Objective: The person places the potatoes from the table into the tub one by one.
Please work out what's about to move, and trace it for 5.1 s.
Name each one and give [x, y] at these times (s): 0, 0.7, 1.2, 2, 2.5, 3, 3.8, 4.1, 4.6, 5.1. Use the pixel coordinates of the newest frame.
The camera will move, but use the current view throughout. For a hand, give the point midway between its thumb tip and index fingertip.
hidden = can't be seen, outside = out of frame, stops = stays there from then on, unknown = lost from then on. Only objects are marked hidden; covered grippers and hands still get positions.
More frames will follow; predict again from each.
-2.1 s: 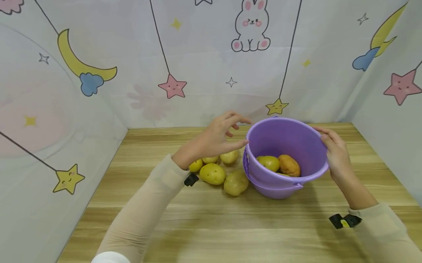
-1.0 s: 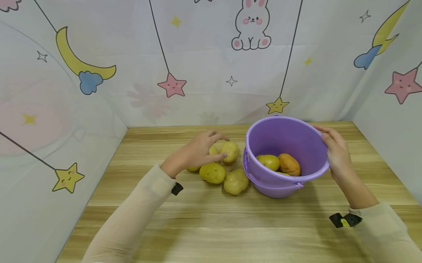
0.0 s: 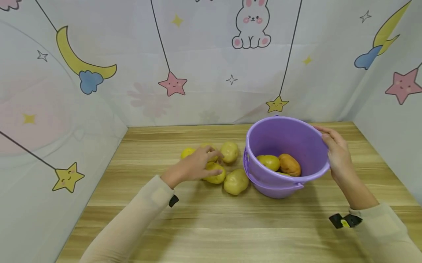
yellow potato with dark spots: [214, 174] [214, 174] [215, 174] [215, 174] [215, 174] [214, 171] [214, 158] [217, 153] [221, 147] [225, 141]
left hand: [219, 164] [217, 170] [217, 172] [218, 173] [217, 172] [216, 169] [216, 158] [218, 152] [222, 145] [225, 139]

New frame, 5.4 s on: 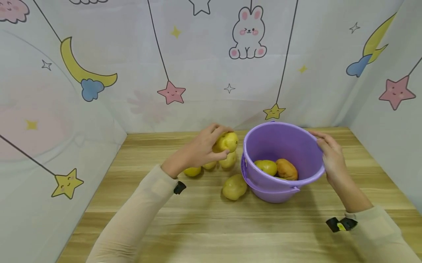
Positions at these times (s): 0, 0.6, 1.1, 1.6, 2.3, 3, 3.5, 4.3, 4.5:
yellow potato with dark spots: [226, 142] [232, 140] [241, 137] [251, 138] [266, 147] [276, 157] [280, 163] [270, 173] [270, 173]
left hand: [226, 141] [232, 139] [241, 136] [250, 138] [266, 146] [276, 156] [281, 163] [276, 162] [273, 161]

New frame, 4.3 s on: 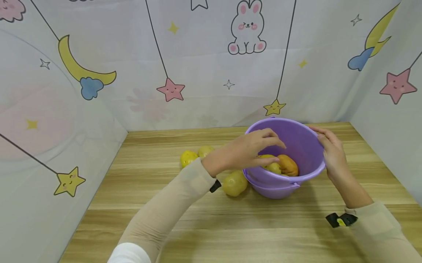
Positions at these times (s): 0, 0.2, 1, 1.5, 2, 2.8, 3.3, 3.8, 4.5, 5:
left hand: [276, 155] [272, 154] [255, 146] [245, 145] [237, 148] [236, 161] [237, 167] [237, 172] [242, 178] [240, 179]

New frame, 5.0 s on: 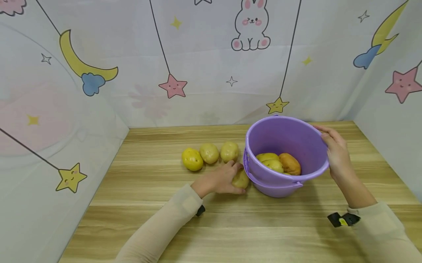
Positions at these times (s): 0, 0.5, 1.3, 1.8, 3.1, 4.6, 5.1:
large pale tan potato: [238, 180] [235, 177] [228, 163] [227, 156] [235, 136] [265, 133] [267, 134]
left hand: [240, 178] [237, 176] [230, 162] [227, 156] [236, 134] [265, 132] [268, 132]

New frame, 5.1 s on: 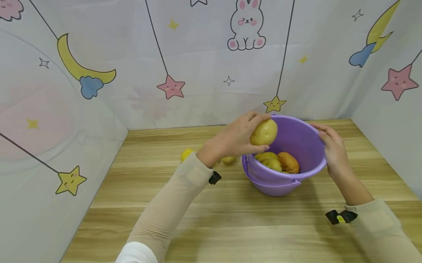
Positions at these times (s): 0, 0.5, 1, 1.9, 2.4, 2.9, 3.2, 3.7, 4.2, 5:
large pale tan potato: [264, 134] [277, 145] stops
left hand: [264, 132] [261, 132] [254, 133] [237, 131] [224, 135] [211, 139] [206, 139] [201, 142] [198, 147] [196, 155]

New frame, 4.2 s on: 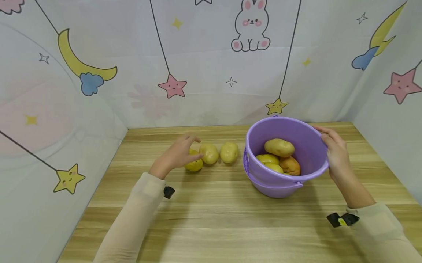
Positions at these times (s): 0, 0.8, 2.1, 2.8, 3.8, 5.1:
small bright yellow potato: [193, 161] [194, 159] [196, 157] [194, 156] [202, 151] [225, 139]
left hand: [199, 148] [196, 156] [198, 158] [196, 156] [202, 151] [222, 140]

